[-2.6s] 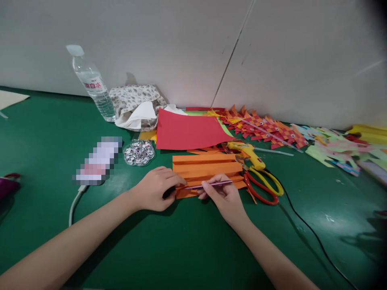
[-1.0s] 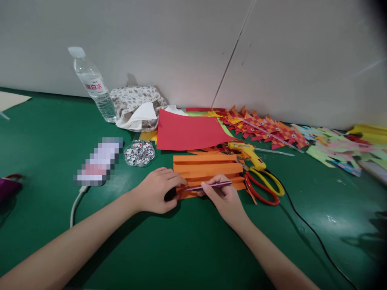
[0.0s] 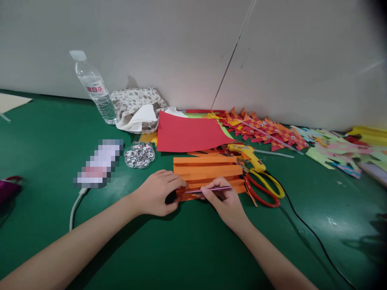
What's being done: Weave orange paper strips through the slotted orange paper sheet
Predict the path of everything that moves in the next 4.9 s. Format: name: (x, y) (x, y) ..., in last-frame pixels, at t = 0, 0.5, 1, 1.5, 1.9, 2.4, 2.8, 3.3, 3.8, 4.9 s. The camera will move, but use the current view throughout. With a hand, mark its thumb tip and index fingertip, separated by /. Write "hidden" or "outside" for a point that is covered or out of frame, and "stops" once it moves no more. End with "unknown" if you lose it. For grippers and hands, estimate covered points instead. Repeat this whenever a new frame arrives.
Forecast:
purple craft knife: (209, 190) (215, 189) (208, 191) (214, 188) (227, 185) (226, 185) (208, 191) stops
right hand: (202, 189)/(208, 192) (207, 184)/(213, 190) (201, 190)/(206, 193) (207, 184)/(213, 189) (222, 179)/(228, 185) (220, 179)/(226, 185) (201, 187)/(208, 191) (202, 188)/(209, 192) (205, 186)/(212, 192) (201, 188)/(208, 193)

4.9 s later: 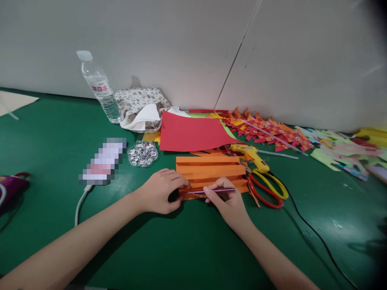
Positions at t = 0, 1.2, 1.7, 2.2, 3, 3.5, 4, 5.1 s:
pleated orange paper sheet: (209, 176) (207, 168) (209, 169) (200, 153) (190, 119) (251, 167) (198, 168) (207, 177)
purple craft knife: (212, 191) (241, 194) (207, 194) (208, 200) (281, 167) (242, 202) (247, 189) (227, 181)
orange paper strip: hidden (214, 193) (220, 196) (215, 188) (234, 159) hidden hidden hidden
left hand: (178, 198)/(188, 189) (187, 183)/(186, 185) (192, 186)/(194, 191) (178, 164)/(177, 167) (164, 156)/(166, 161) (198, 212)/(211, 205) (196, 207)/(203, 191) (187, 186)/(190, 184)
right hand: (204, 188)/(211, 193) (230, 200)/(225, 188) (199, 208)/(199, 216) (206, 213)/(203, 222) (245, 170)/(256, 172) (219, 185)/(236, 197) (223, 194)/(213, 200) (227, 192)/(222, 198)

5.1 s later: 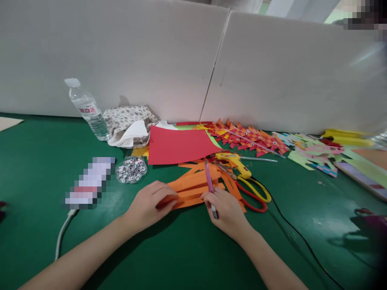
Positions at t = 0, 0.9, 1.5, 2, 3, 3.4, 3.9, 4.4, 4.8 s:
purple craft knife: (211, 190) (242, 187) (220, 184) (239, 187) (206, 195) (207, 194) (209, 196) (231, 188) (246, 184)
left hand: (173, 199)/(176, 197) (176, 204)/(184, 199) (176, 207)/(184, 189) (175, 206)/(186, 194) (176, 205)/(187, 196) (173, 204)/(186, 200) stops
right hand: (211, 201)/(207, 207) (232, 189)/(227, 188) (206, 190)/(209, 188) (245, 199)/(232, 187) (205, 185)/(205, 196) (205, 187)/(203, 190) (198, 196)/(202, 198) (220, 188)/(227, 193) (235, 184)/(242, 189)

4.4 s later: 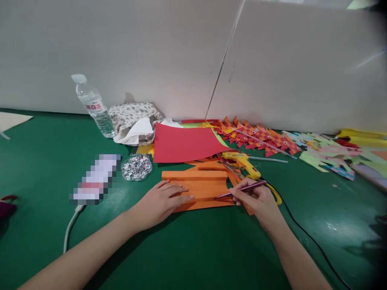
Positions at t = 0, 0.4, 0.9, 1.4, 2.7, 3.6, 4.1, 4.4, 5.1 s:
purple craft knife: (241, 189) (258, 186) (251, 188) (222, 195) (220, 196) (260, 186) (250, 191) (229, 196) (268, 192)
right hand: (229, 189)/(237, 194) (244, 185)/(252, 190) (238, 185)/(245, 189) (213, 193)/(220, 196) (210, 196)/(216, 199) (247, 184)/(255, 189) (239, 188)/(244, 191) (219, 193)/(226, 198) (251, 186)/(258, 195)

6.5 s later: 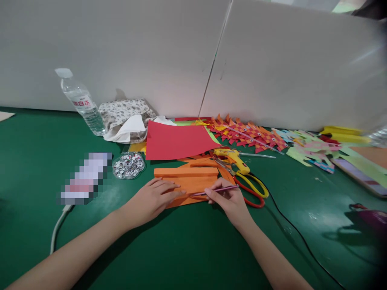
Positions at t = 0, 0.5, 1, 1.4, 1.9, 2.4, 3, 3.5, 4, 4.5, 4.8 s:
purple craft knife: (215, 191) (234, 185) (248, 183) (243, 187) (246, 186) (215, 189) (225, 186) (223, 188) (224, 188) (206, 194) (210, 191)
right hand: (206, 189)/(212, 195) (223, 184)/(228, 191) (237, 180)/(242, 188) (230, 183)/(237, 192) (232, 181)/(237, 189) (203, 188)/(210, 192) (215, 184)/(222, 190) (214, 185)/(220, 189) (214, 185)/(220, 191) (196, 194)/(200, 199) (202, 189)/(207, 195)

